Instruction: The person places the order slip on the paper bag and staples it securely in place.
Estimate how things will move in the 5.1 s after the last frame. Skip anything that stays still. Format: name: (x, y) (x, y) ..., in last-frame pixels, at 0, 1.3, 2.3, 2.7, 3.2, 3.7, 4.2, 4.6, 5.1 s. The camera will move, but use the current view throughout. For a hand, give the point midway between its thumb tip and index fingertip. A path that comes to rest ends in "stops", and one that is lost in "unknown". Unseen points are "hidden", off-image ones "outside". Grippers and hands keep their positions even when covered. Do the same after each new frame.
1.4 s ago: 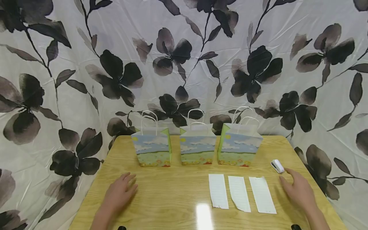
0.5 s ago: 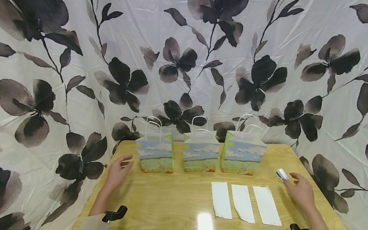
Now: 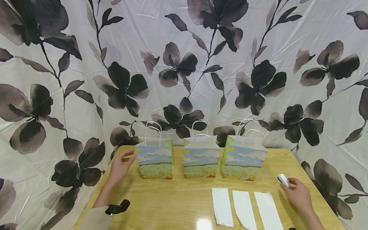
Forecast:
white paper order slip: (223, 206) (223, 206) (223, 206) (223, 206) (223, 206) (220, 206) (220, 212) (219, 212) (212, 208)
left hand: (131, 153) (191, 187) (208, 188) (209, 187) (209, 189) (207, 190) (209, 192) (210, 194) (202, 190)
right hand: (278, 180) (265, 180) (241, 197) (237, 198) (232, 202) (231, 203) (226, 204) stops

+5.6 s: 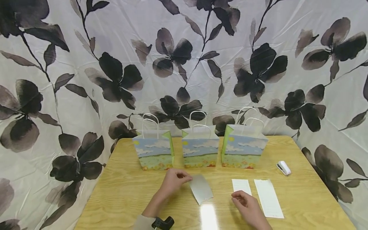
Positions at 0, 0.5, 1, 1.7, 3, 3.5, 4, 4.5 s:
white paper order slip: (201, 189) (181, 179) (164, 165) (151, 156) (148, 148) (152, 148) (155, 147) (155, 148)
left hand: (187, 177) (167, 168) (150, 162) (139, 150) (139, 136) stops
right hand: (224, 195) (222, 197) (220, 198) (218, 201) (213, 204) (213, 203) (210, 188) (226, 169)

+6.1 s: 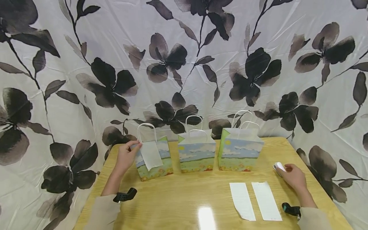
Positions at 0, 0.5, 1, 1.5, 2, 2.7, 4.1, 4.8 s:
small white stapler: hidden (278, 166) (274, 162) (261, 164) (239, 167) (201, 164) (157, 143) (147, 141)

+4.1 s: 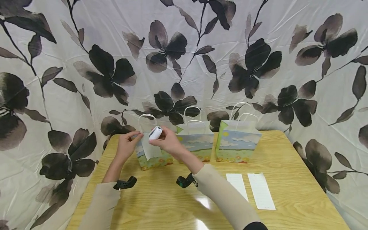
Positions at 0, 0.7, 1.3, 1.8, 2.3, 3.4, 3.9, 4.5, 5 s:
small white stapler: (155, 134) (145, 132) (144, 130) (145, 131) (145, 131) (146, 131) (146, 132) (145, 132) (151, 128)
right hand: (146, 136) (137, 133) (138, 134) (139, 135) (139, 134) (139, 135) (139, 136) (140, 137) (143, 132)

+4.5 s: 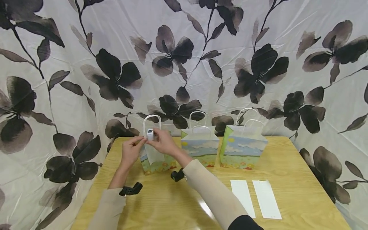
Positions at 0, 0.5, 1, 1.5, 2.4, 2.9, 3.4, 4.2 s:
small white stapler: (150, 135) (156, 132) (184, 125) (218, 139) (247, 140) (281, 145) (283, 158) (282, 168)
left hand: (143, 138) (142, 138) (141, 140) (143, 138) (137, 150) (138, 168) (145, 178) (146, 185)
right hand: (144, 140) (148, 135) (174, 126) (205, 139) (235, 139) (270, 142) (274, 154) (272, 164)

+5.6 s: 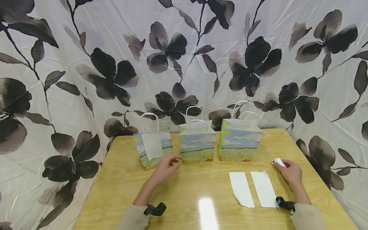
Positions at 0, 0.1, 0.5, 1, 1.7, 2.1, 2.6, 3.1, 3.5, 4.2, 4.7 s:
white paper order slip: (241, 189) (241, 189) (241, 189) (241, 189) (241, 189) (242, 189) (239, 192) (236, 187) (228, 184) (210, 179) (195, 154)
left hand: (178, 160) (183, 161) (206, 169) (220, 168) (227, 170) (227, 174) (223, 177) (220, 173) (213, 171) (195, 170) (184, 150)

